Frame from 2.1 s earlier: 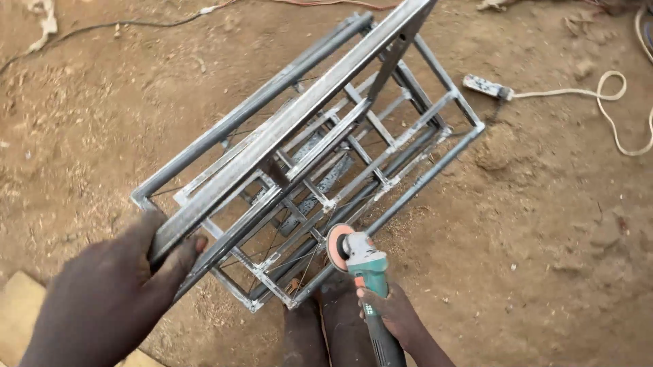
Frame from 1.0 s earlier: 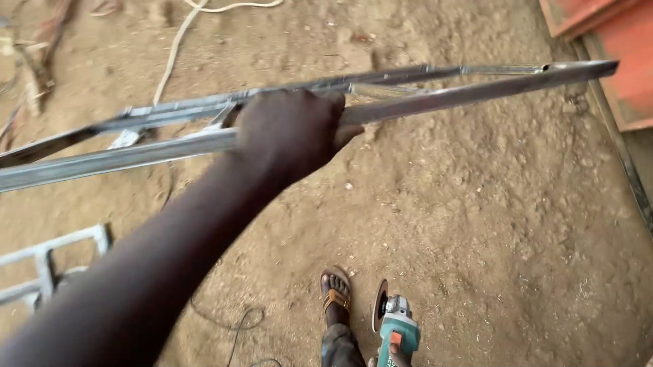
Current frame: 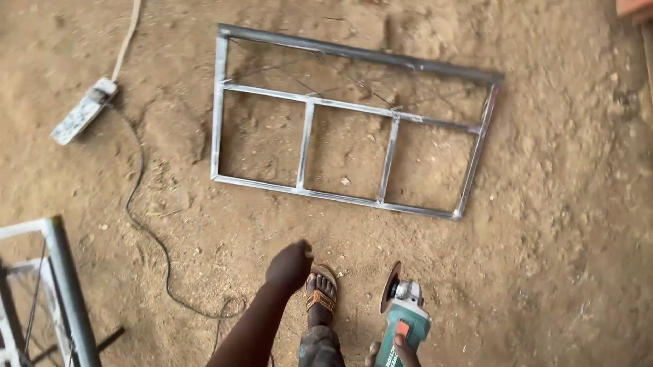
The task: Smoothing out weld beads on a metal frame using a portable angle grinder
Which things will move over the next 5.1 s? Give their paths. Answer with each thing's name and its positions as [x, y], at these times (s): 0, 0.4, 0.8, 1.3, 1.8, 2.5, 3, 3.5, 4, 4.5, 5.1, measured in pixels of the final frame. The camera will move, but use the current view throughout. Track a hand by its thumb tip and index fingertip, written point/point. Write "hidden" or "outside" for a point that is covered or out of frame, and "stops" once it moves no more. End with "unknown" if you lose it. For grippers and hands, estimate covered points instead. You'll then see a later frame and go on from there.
teal angle grinder: [405, 326] [338, 341] outside outside outside outside outside outside outside outside outside
welded rectangular metal frame: [41, 301] [41, 301] [41, 301] [41, 301] [41, 301] [41, 301] [41, 301] [41, 301] [41, 301] [41, 301] outside
left hand: [312, 256]/[309, 252] outside outside outside outside/[161, 362] outside outside outside outside outside outside
right hand: [397, 336]/[394, 340] [328, 357]/[334, 349] outside outside outside outside outside outside outside outside outside

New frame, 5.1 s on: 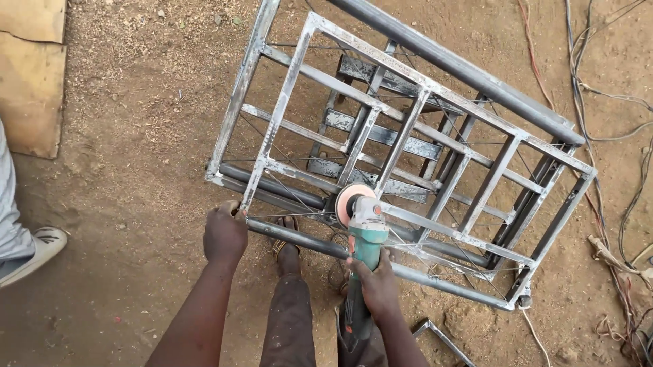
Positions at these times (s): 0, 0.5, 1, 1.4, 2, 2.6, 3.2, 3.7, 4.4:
teal angle grinder: [366, 247] [368, 243] [373, 250] [334, 232] [339, 249] [408, 274] [354, 255] [328, 253] [335, 252]
welded rectangular metal frame: [420, 175] [422, 173] [420, 174] [418, 173] [422, 175] [413, 175] [376, 171] [390, 174] [390, 174]
left hand: [241, 211]/[237, 204] [240, 212]/[237, 203] [239, 212]/[234, 203] [224, 216]/[228, 207] [205, 215]/[231, 214] [269, 180]/[246, 164] [191, 171]/[181, 171] [332, 281]/[322, 278] [338, 277]/[326, 272]
right hand: [351, 260]/[361, 254] [352, 254]/[365, 247] [358, 262]/[370, 255] [317, 245]/[337, 240] [316, 253]/[337, 258] [387, 276]/[401, 276] [336, 263]/[349, 265] [315, 268]/[332, 258] [321, 268]/[339, 259]

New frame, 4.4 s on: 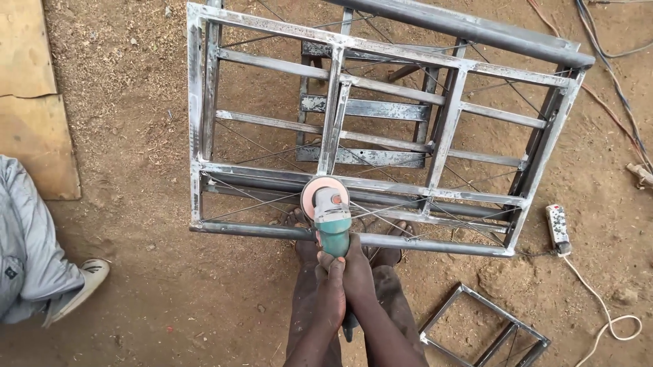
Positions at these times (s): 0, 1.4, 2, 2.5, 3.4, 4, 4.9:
teal angle grinder: [334, 236] [335, 231] [403, 239] [442, 243] [526, 246] [542, 244] [518, 231]
left hand: [340, 259]/[332, 257] [340, 253]/[336, 250] [401, 258]/[389, 260] [419, 235]/[396, 236] [357, 190]/[353, 189] [362, 198]/[356, 194] [372, 196]/[369, 187]
right hand: [320, 254]/[339, 242] [323, 248]/[343, 235] [387, 248]/[404, 247] [427, 252]/[443, 246] [505, 245]/[517, 252] [524, 244]/[531, 251] [501, 239]/[517, 236]

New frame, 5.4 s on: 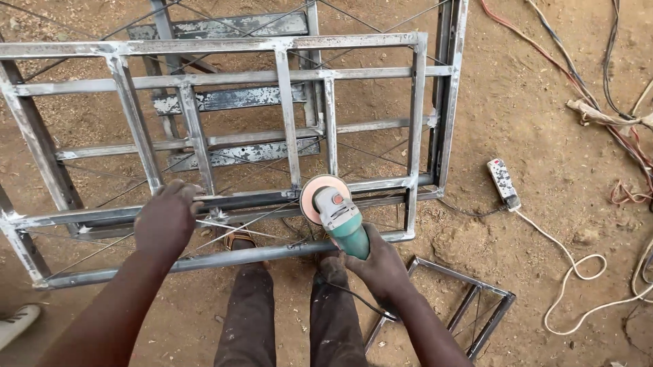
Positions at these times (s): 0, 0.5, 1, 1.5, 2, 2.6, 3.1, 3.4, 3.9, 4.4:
teal angle grinder: [349, 234] [320, 130] [400, 92] [372, 90] [438, 88] [446, 77] [447, 89] [440, 79] [328, 93] [314, 90]
welded rectangular metal frame: [219, 163] [221, 156] [219, 152] [220, 159] [218, 157] [218, 159] [218, 159] [219, 159] [218, 160] [243, 155]
left hand: [200, 206]/[192, 200] [168, 167]/[150, 161] [166, 167]/[152, 163] [169, 168]/[153, 167] [161, 169]/[153, 167] [162, 171]/[153, 171] [162, 170]/[155, 171] [163, 168]/[155, 170] [161, 169]/[156, 169] [205, 173]/[194, 165]
right hand: [343, 259]/[355, 228] [312, 166]/[328, 134] [369, 110]/[396, 105] [354, 117]/[381, 96] [416, 106]/[438, 108] [423, 93]/[439, 95] [422, 103]/[437, 102] [412, 95]/[432, 97] [310, 121]/[338, 101] [292, 119]/[323, 105]

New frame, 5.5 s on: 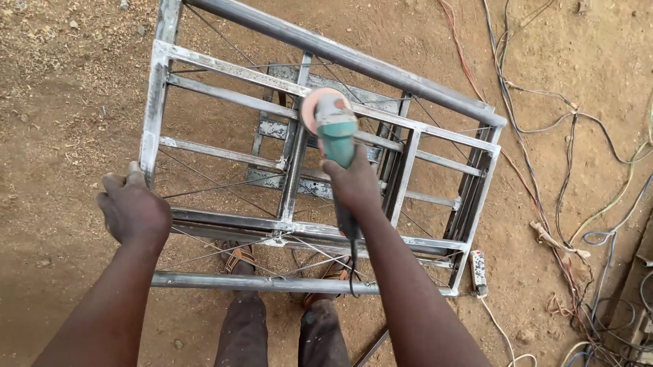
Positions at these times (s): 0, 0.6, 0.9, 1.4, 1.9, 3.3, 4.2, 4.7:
teal angle grinder: [339, 145] [287, 137] [197, 101] [194, 84] [184, 108] [184, 177] [166, 267] [166, 264]
welded rectangular metal frame: [329, 189] [323, 194] [317, 192] [320, 189] [313, 197] [304, 197] [289, 207] [289, 209]
left hand: [143, 194]/[139, 175] [153, 201]/[142, 190] [146, 203]/[136, 191] [158, 207]/[152, 194] [149, 207]/[148, 194] [74, 292]/[139, 267] [63, 312]/[137, 279] [58, 313]/[134, 278]
right hand: [323, 162]/[342, 156] [261, 155]/[296, 146] [179, 126]/[216, 108] [178, 112]/[210, 90] [181, 140]/[200, 103] [189, 204]/[196, 163] [178, 288]/[175, 247] [178, 286]/[175, 245]

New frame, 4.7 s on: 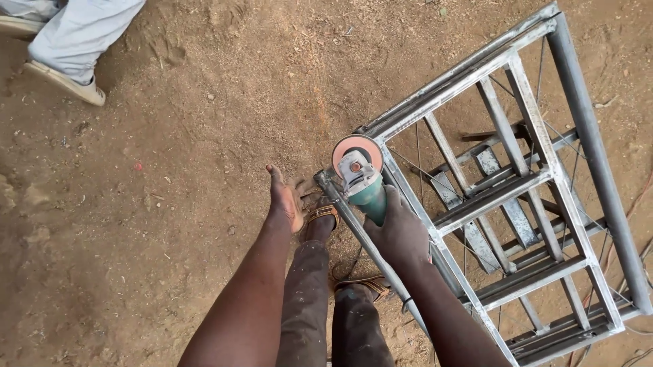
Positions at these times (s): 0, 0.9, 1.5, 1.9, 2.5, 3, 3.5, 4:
teal angle grinder: [369, 199] [413, 269] outside [474, 363] outside outside outside outside
welded rectangular metal frame: [485, 240] [473, 236] [478, 248] [465, 238] [464, 238] [462, 236] [458, 240] [458, 241]
left hand: [265, 163]/[300, 176] [318, 166]/[313, 168] [450, 270]/[454, 257] [439, 261]/[444, 249] [441, 259]/[439, 251] [440, 261]/[437, 250] [442, 266]/[439, 254] [414, 315]/[419, 304]
right hand: [369, 222]/[385, 191] [399, 276]/[414, 274] [470, 366]/outside [466, 363]/[468, 362] outside outside outside outside

